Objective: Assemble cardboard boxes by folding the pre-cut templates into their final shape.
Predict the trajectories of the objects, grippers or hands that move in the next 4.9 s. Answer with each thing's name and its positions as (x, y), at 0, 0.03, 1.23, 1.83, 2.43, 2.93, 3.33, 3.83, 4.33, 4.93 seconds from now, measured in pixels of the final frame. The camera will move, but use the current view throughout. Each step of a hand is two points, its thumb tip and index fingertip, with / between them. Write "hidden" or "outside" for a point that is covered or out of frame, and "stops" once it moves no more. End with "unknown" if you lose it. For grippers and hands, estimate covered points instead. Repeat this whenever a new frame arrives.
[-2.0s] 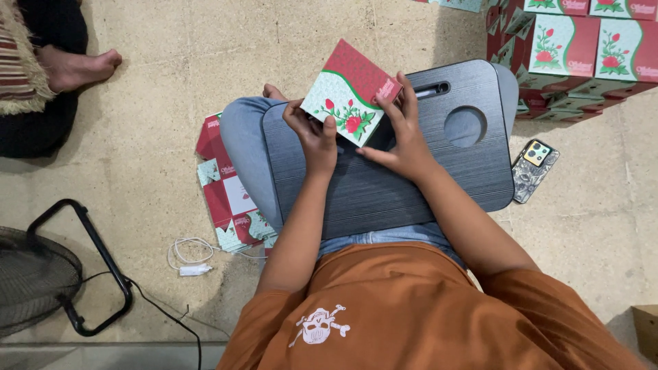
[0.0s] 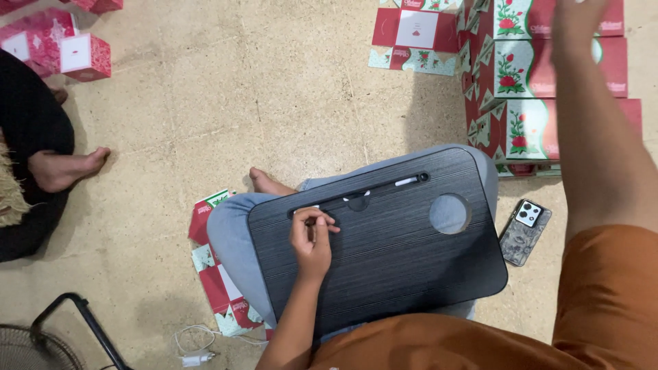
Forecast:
red and mint cardboard box template: (224, 275) (224, 275) (224, 275) (223, 278) (216, 273) (203, 279) (179, 283) (331, 238) (321, 226) (324, 224)
dark gray lap desk: (376, 245) (376, 245) (374, 249) (370, 249) (368, 256) (363, 263) (359, 268) (354, 290) stops
left hand: (318, 218)/(322, 215) (320, 220)/(323, 218) (255, 255)/(256, 249) (232, 297)/(198, 310) (182, 301)/(186, 311) (158, 307)/(152, 311) (168, 304)/(163, 284) (349, 276)/(328, 226) (352, 254)/(331, 213) (335, 243)/(335, 219)

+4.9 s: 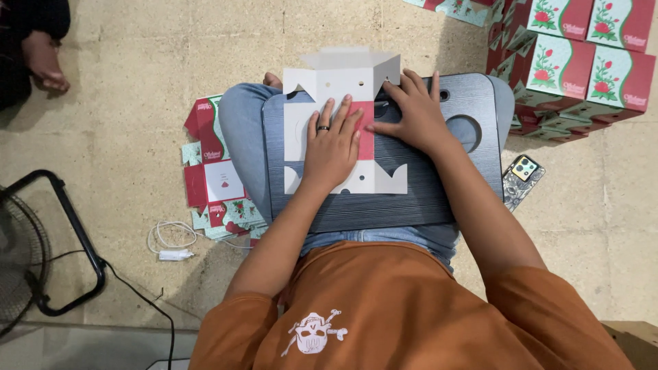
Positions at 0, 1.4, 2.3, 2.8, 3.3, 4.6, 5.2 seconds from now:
red and mint cardboard box template: (342, 125) (342, 128) (347, 146) stops
left hand: (357, 134)/(360, 110) (360, 137)/(361, 112) (368, 135)/(361, 103) (370, 136)/(362, 104) (367, 134)/(362, 103) (366, 135)/(365, 104) (358, 128)/(356, 87)
right hand: (366, 129)/(380, 87) (366, 123)/(392, 90) (370, 122)/(386, 81) (372, 123)/(391, 72) (372, 101)/(393, 71) (369, 118)/(399, 67) (404, 158)/(422, 108)

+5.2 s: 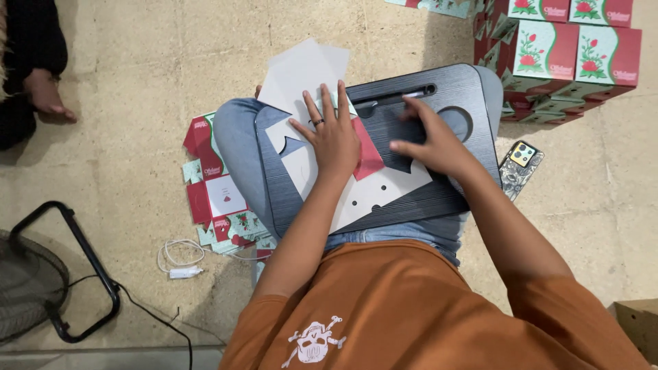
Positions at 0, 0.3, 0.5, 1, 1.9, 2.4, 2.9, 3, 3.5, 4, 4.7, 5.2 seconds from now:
red and mint cardboard box template: (334, 139) (334, 139) (330, 140) (327, 128) (332, 125) (330, 125) (331, 124) (331, 124) (331, 124) (330, 125) (327, 126) (324, 130)
left hand: (345, 124)/(339, 85) (348, 121)/(347, 89) (345, 120)/(336, 95) (376, 126)/(363, 98) (383, 132)/(402, 108) (402, 131)/(397, 113) (411, 134)/(402, 104) (411, 134)/(402, 106) (413, 135)/(396, 103) (412, 135)/(393, 102) (408, 132)/(390, 99) (401, 128)/(386, 101)
right hand: (391, 149)/(404, 98) (406, 178)/(425, 130) (419, 160)/(431, 115) (402, 96)/(414, 71) (407, 105)/(426, 79) (406, 107)/(425, 83) (422, 115)/(421, 88) (420, 114)/(423, 88) (416, 113)/(421, 88) (400, 105)/(422, 87) (396, 101)/(425, 97) (414, 168)/(408, 148)

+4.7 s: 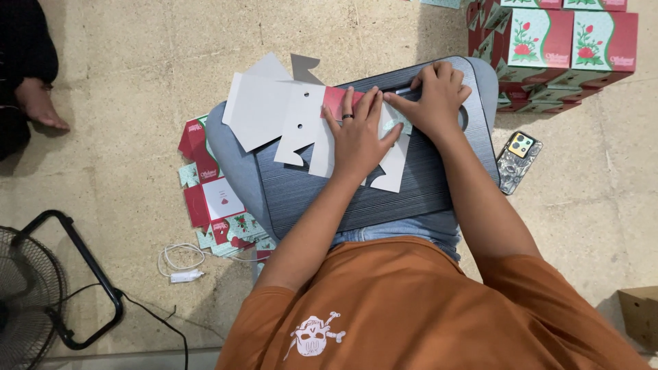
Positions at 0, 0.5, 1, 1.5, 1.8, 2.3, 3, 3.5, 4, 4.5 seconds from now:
red and mint cardboard box template: (319, 122) (316, 127) (317, 155) (317, 153) stops
left hand: (400, 126)/(380, 93) (392, 121)/(377, 94) (367, 124)/(360, 108) (378, 130)/(375, 95) (391, 132)/(374, 94) (388, 138)/(373, 95) (373, 130)/(375, 94) (372, 127)/(374, 93) (377, 125)/(373, 93) (379, 124)/(373, 94)
right hand: (387, 95)/(416, 89) (408, 162)/(400, 142) (418, 165)/(410, 152) (405, 115)/(407, 103) (393, 120)/(413, 89) (395, 127)/(412, 92) (383, 137)/(410, 84) (402, 121)/(417, 87) (406, 115)/(412, 87) (408, 125)/(405, 106)

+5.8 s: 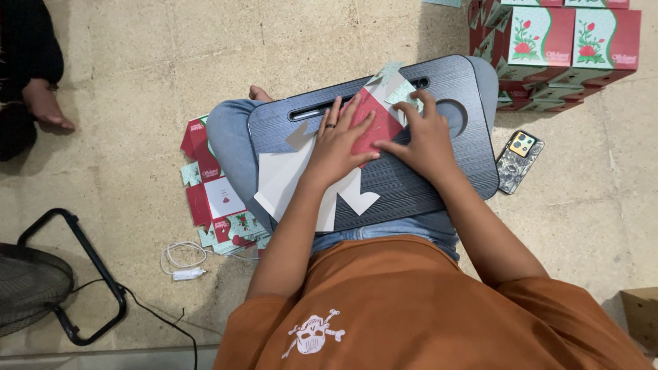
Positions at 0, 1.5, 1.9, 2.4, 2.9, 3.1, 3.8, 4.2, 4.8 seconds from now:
red and mint cardboard box template: (341, 152) (344, 146) (339, 147) (351, 132) (350, 125) (350, 126) (354, 121) (354, 121) (360, 112)
left hand: (377, 157)/(375, 114) (369, 145)/(373, 112) (356, 131)/(366, 109) (367, 117)/(378, 91) (367, 106)/(377, 92) (363, 112)/(380, 103) (287, 112)/(310, 129) (323, 121)/(318, 101) (332, 100)/(320, 82)
right hand: (376, 142)/(398, 108) (373, 148)/(394, 89) (379, 123)/(392, 93) (376, 145)/(389, 100) (406, 155)/(394, 134) (392, 164)/(394, 135) (365, 143)/(374, 118) (372, 138)/(375, 119) (356, 153)/(373, 111)

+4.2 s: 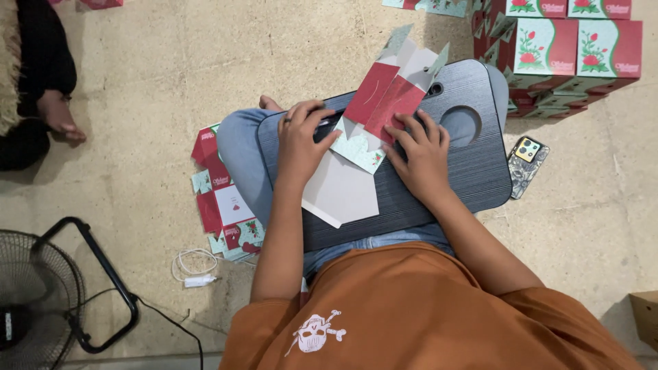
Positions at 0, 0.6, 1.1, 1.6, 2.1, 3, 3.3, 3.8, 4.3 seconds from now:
red and mint cardboard box template: (368, 132) (373, 122) (369, 128) (370, 128) (370, 129) (364, 132) (366, 130) (369, 117) (364, 108)
left hand: (338, 132)/(333, 112) (346, 111)/(333, 93) (342, 114)/(335, 95) (342, 120)/(333, 91) (344, 114)/(333, 90) (337, 140)/(337, 97) (341, 144)/(350, 118) (357, 141)/(358, 120) (379, 147)/(385, 128)
right hand: (386, 148)/(388, 129) (370, 163)/(386, 121) (380, 153)/(389, 125) (390, 140)/(390, 126) (382, 151)/(390, 130) (381, 153)/(391, 129) (387, 143)/(393, 126) (376, 147)/(392, 109) (402, 131)/(424, 88)

